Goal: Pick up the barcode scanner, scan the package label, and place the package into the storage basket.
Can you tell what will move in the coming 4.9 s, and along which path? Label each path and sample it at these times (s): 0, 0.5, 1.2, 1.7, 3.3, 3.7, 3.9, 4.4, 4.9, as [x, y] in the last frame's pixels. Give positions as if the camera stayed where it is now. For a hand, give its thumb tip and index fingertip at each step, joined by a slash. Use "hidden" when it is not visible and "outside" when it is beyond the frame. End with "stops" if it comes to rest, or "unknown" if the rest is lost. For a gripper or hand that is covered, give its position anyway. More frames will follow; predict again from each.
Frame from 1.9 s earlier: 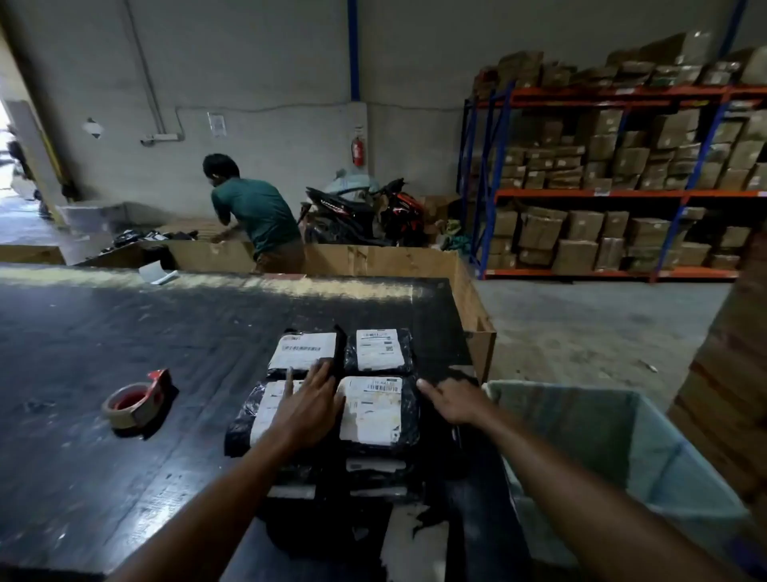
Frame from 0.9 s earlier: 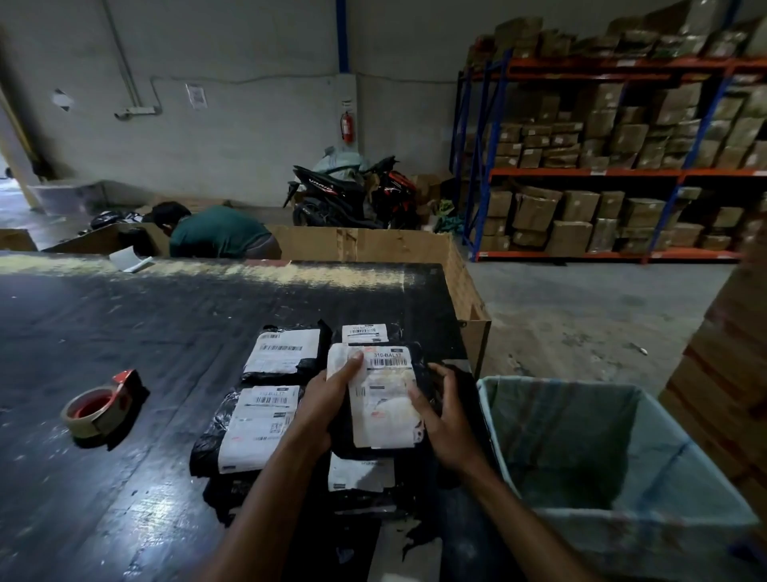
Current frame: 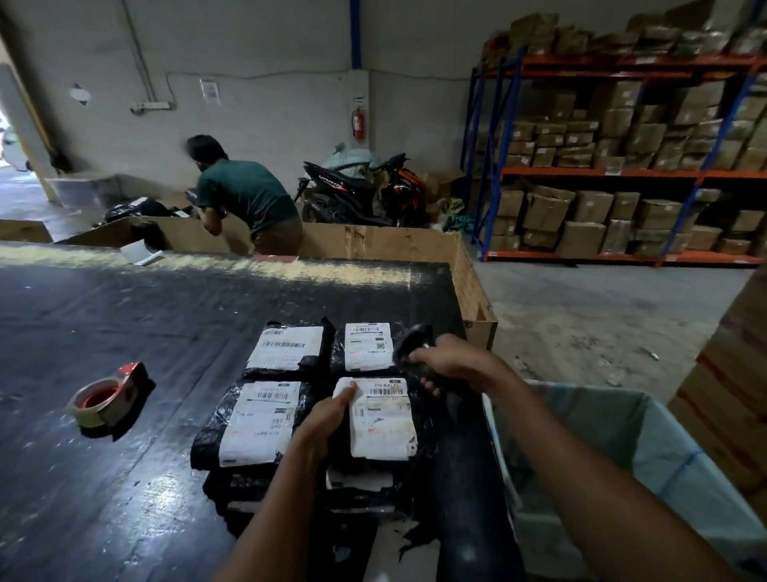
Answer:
black handheld barcode scanner: [422, 356] [432, 339] [469, 431] [465, 442] hidden hidden [459, 466] stops
black wrapped package with white label: [381, 420] [382, 417] [377, 420] [377, 422] hidden [493, 515] stops
black wrapped package with white label: [362, 480] [362, 480] [362, 480] [362, 480] [362, 480] [362, 480] [362, 480] [362, 480] [364, 437]
left hand: [358, 384]/[360, 408] [350, 382]/[338, 407] [349, 380]/[341, 405] [353, 377]/[346, 402] [494, 393]/[478, 369] [496, 393]/[477, 369] [499, 399]/[485, 376] [385, 388]/[386, 391] [346, 440]/[339, 409]
right hand: [413, 362]/[418, 371] [409, 312]/[410, 319] [456, 431]/[471, 432] [450, 442]/[473, 458] unknown

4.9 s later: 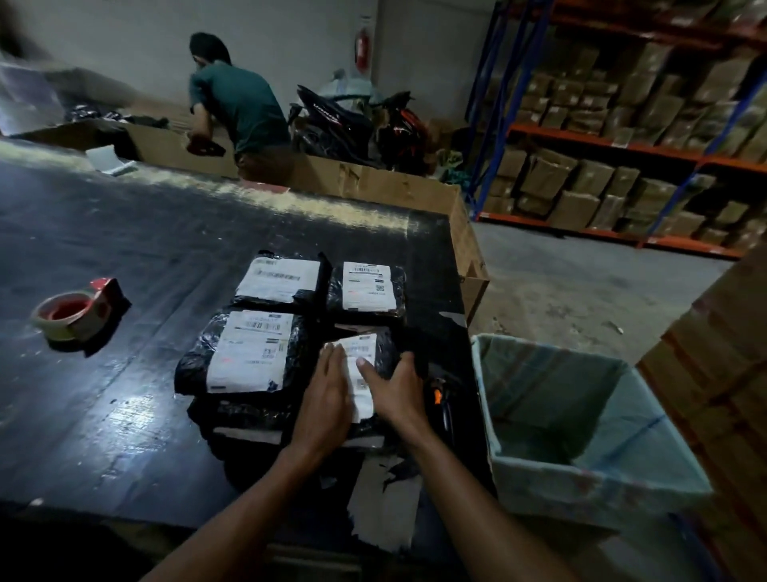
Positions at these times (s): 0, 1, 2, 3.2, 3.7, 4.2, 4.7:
black handheld barcode scanner: [442, 403] [467, 370] [440, 358] [421, 409] stops
black wrapped package with white label: [360, 377] [387, 399] [388, 402] [513, 342] [545, 426] [532, 437] [519, 447]
left hand: [342, 378]/[336, 346] [360, 350]/[364, 372] [360, 356]/[367, 385] [475, 301]/[475, 328] [502, 350]/[495, 325] unknown
right hand: [358, 359]/[388, 359] [453, 368]/[454, 374] [422, 331]/[423, 356] [548, 315]/[519, 330] [545, 416]/[553, 418] unknown

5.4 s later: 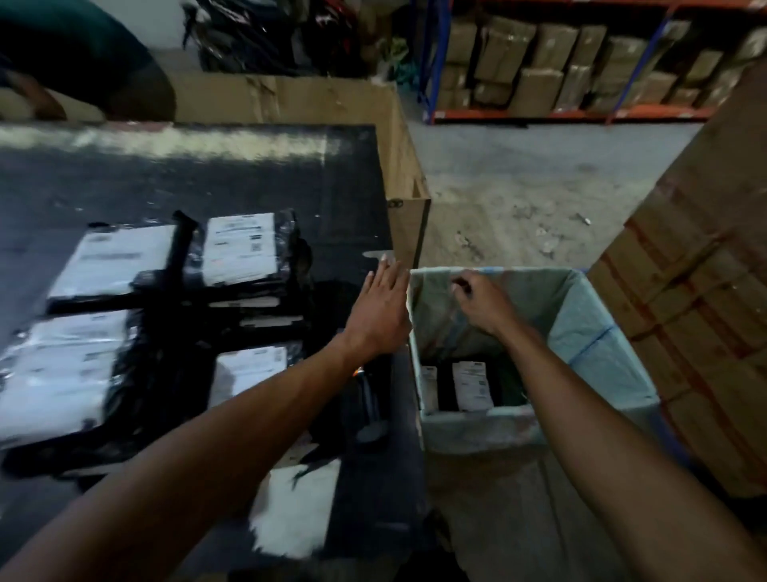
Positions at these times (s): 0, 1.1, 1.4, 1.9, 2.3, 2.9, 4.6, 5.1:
black handheld barcode scanner: [368, 398] [365, 378] [364, 372] [309, 360] [288, 352] [303, 372] [355, 325] [355, 325]
black wrapped package with white label: [252, 379] [246, 404] [262, 424] [281, 419] [284, 412] [288, 412] [472, 339] [446, 360]
left hand: [408, 306]/[406, 267] [226, 355]/[230, 353] [250, 370]/[252, 390] [228, 359]/[266, 384] [228, 356]/[240, 365] [217, 355]/[263, 371] [433, 286]/[417, 273] unknown
right hand: [454, 285]/[453, 287] [266, 375]/[290, 379] [363, 363]/[394, 356] [289, 377]/[299, 386] [262, 348]/[273, 367] [271, 364]/[292, 382] [476, 320]/[486, 327] unknown

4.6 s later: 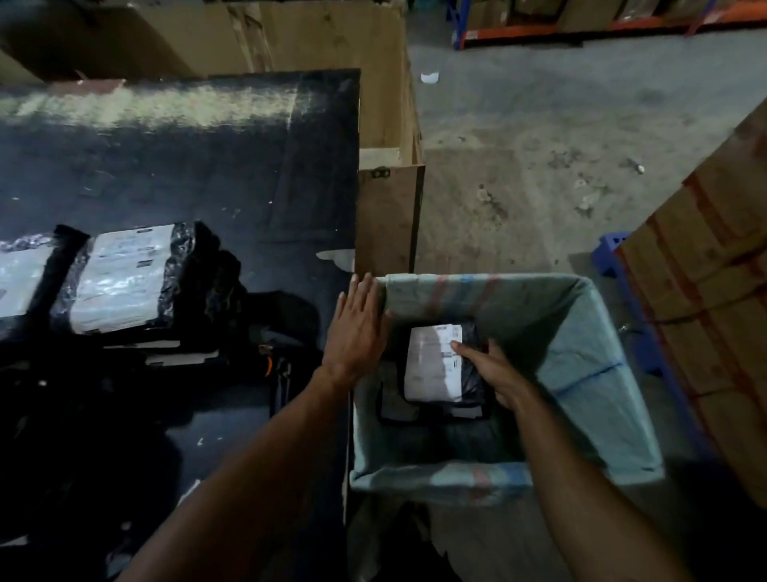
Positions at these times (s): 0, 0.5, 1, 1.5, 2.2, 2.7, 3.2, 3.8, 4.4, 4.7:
black handheld barcode scanner: [282, 371] [282, 371] [282, 371] [282, 371] [282, 371] [282, 371] [281, 364] [199, 414] [151, 440] [210, 402]
black wrapped package with white label: [440, 362] [418, 376] [401, 386] stops
black wrapped package with white label: outside outside outside outside outside outside [201, 451] [198, 458] stops

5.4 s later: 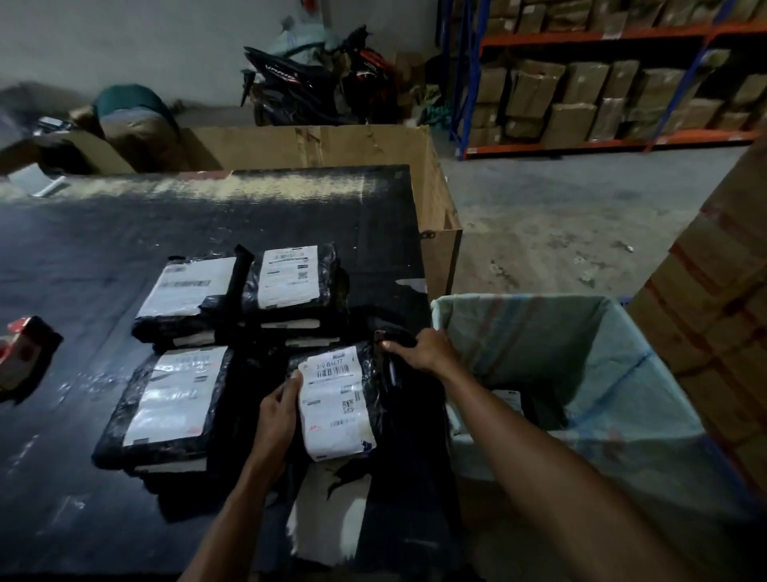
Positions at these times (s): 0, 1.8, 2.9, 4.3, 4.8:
black handheld barcode scanner: [398, 348] [389, 368] [389, 368] [388, 351] [335, 362]
black wrapped package with white label: [337, 403] [513, 399] hidden [511, 399] [511, 399]
black wrapped package with white label: [170, 400] [170, 400] [170, 400] [316, 412] [317, 414]
left hand: [300, 375]/[319, 386] [463, 317]/[454, 290] [244, 330]/[261, 331] [286, 372]/[285, 384] [289, 380]/[286, 389]
right hand: [378, 337]/[408, 360] [504, 399]/[511, 390] [329, 304]/[339, 310] [367, 356]/[395, 351] [311, 368]/[322, 381]

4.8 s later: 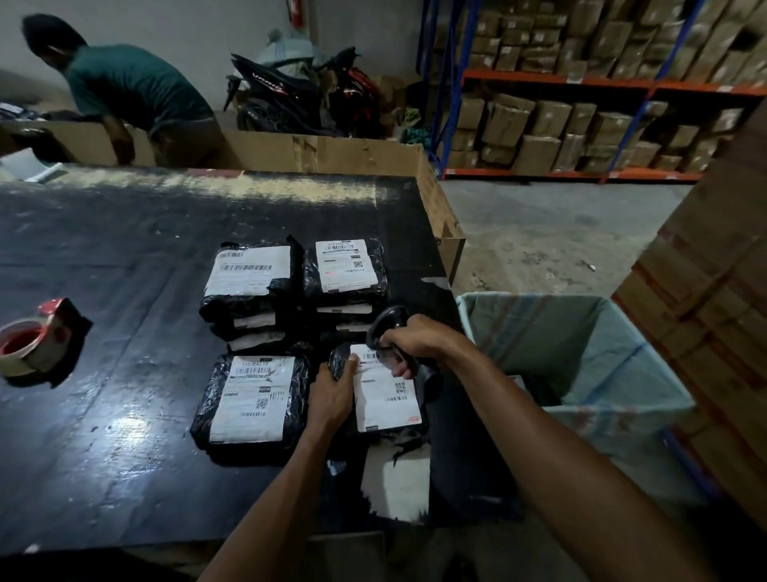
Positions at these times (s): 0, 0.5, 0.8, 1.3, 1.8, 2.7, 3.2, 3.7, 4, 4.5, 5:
black handheld barcode scanner: [401, 338] [424, 318] [417, 328] [432, 340] [430, 337] stops
black wrapped package with white label: [380, 389] [380, 389] [380, 389] [381, 388] [443, 345] [486, 369] [469, 392] [478, 388] [478, 388] hidden hidden
black wrapped package with white label: [252, 402] [252, 402] [252, 402] [252, 402] [252, 402] [252, 402] [252, 402] [252, 402] [252, 402] [252, 402] [274, 398]
left hand: [354, 357]/[342, 369] [351, 352]/[347, 371] [348, 356]/[347, 370] [350, 354]/[353, 368] [410, 310]/[424, 317] [487, 316]/[469, 300] [477, 320]/[465, 301] [480, 330]/[468, 303] [477, 317]/[476, 316] [331, 352]/[326, 358] [247, 378]/[229, 400]
right hand: [385, 342]/[393, 355] [400, 309]/[412, 315] [392, 321]/[410, 328] [422, 332]/[443, 333] [466, 288]/[471, 320] [489, 352]/[492, 360] [470, 371]/[480, 375] [486, 344]/[485, 338] [494, 308]/[500, 301] [376, 334]/[391, 347] [289, 417]/[325, 380]

